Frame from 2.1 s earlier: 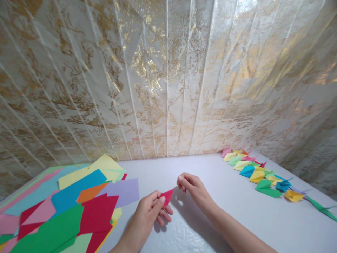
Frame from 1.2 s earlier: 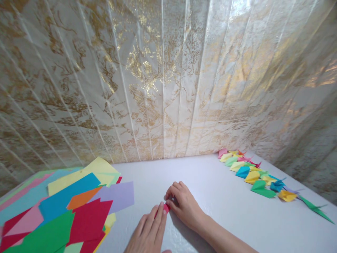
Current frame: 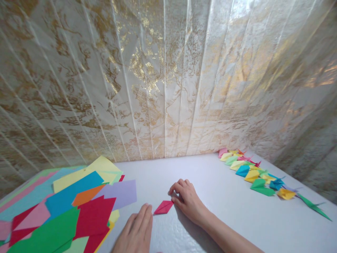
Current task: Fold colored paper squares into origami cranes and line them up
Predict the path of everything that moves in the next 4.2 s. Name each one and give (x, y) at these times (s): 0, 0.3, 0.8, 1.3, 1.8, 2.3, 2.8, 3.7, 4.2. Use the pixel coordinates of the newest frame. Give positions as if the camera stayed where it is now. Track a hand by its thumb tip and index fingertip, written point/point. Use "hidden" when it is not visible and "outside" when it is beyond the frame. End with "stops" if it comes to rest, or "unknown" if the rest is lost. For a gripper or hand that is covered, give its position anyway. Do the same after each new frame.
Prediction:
red origami crane: (164, 207) (167, 208) (166, 207) (165, 207) (167, 205) (162, 192) (164, 197) (165, 202) (164, 202)
left hand: (154, 243)/(155, 217) (161, 215)/(167, 214) (159, 205)/(165, 207) (160, 208)/(165, 210) (161, 202)/(163, 209) (157, 192)/(157, 197) (167, 197)/(166, 195) (167, 200)/(165, 207) (166, 198)/(165, 204)
right hand: (176, 199)/(170, 196) (176, 199)/(168, 204) (172, 203)/(169, 206) (172, 206)/(169, 207) (168, 201)/(169, 205) (172, 189)/(173, 195) (166, 196)/(168, 195) (167, 197)/(169, 201) (167, 197)/(169, 202)

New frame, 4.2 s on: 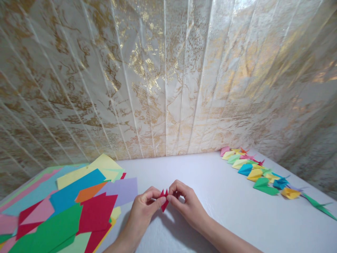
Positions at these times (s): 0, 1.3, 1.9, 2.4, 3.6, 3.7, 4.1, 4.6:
red origami crane: (164, 200) (166, 193) (171, 192) (167, 203) (170, 198) (171, 198) (168, 199) (169, 196)
left hand: (167, 196)/(165, 202) (167, 193)/(167, 200) (170, 199)/(172, 207) (166, 195)/(166, 201) (168, 195)/(167, 207) (168, 196)/(167, 206) (166, 197)/(164, 206) (170, 197)/(169, 210)
right hand: (168, 195)/(169, 200) (168, 193)/(172, 201) (172, 186)/(173, 193) (164, 201)/(168, 207) (167, 193)/(171, 202) (167, 193)/(171, 201) stops

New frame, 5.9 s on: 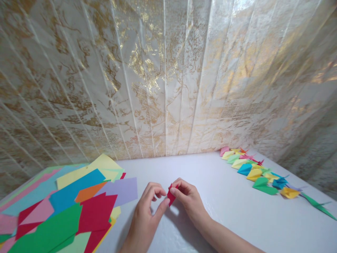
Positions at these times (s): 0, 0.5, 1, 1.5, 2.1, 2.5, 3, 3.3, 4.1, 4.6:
left hand: (166, 197)/(165, 198) (164, 195)/(166, 198) (167, 195)/(165, 201) (166, 192)/(165, 203) (168, 193)/(168, 202) (164, 196)/(165, 202) (170, 196)/(169, 210) (165, 190)/(162, 202) (163, 190)/(162, 203) (167, 194)/(163, 204)
right hand: (170, 188)/(171, 194) (167, 194)/(167, 199) (168, 195)/(163, 196) (168, 195)/(162, 195) (169, 195)/(165, 197) (168, 195)/(168, 199) (170, 190)/(169, 196) (170, 191)/(171, 181) (168, 194)/(171, 196) (167, 194)/(173, 189)

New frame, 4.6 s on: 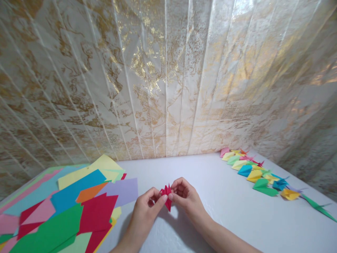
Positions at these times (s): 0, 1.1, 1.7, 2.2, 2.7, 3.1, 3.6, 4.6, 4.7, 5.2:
red origami crane: (167, 196) (167, 191) (167, 197) (167, 201) (166, 198) (167, 202) (171, 200) (167, 198) (166, 200) (181, 201)
left hand: (167, 195)/(163, 205) (166, 194)/(163, 196) (168, 197)/(161, 190) (172, 202)/(163, 214) (170, 201)/(170, 210) (172, 205)/(165, 217) (172, 202)/(173, 214) (170, 204)/(165, 212) (169, 204)/(167, 212) (167, 201)/(169, 205)
right hand: (167, 195)/(173, 190) (166, 196)/(172, 197) (165, 198)/(168, 197) (168, 196)/(169, 202) (169, 194)/(171, 200) (168, 197)/(168, 201) (170, 192)/(174, 204) (170, 191)/(170, 193) (167, 196)/(168, 198) (179, 201)/(178, 206)

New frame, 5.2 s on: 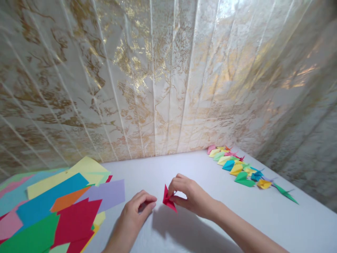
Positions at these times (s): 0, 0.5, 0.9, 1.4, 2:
red origami crane: (168, 200) (311, 199) (308, 205) (307, 207) (300, 204)
right hand: (166, 200)/(165, 205) (299, 186)/(312, 201) (302, 190)/(311, 210) (302, 196)/(309, 209) (288, 188)/(272, 185)

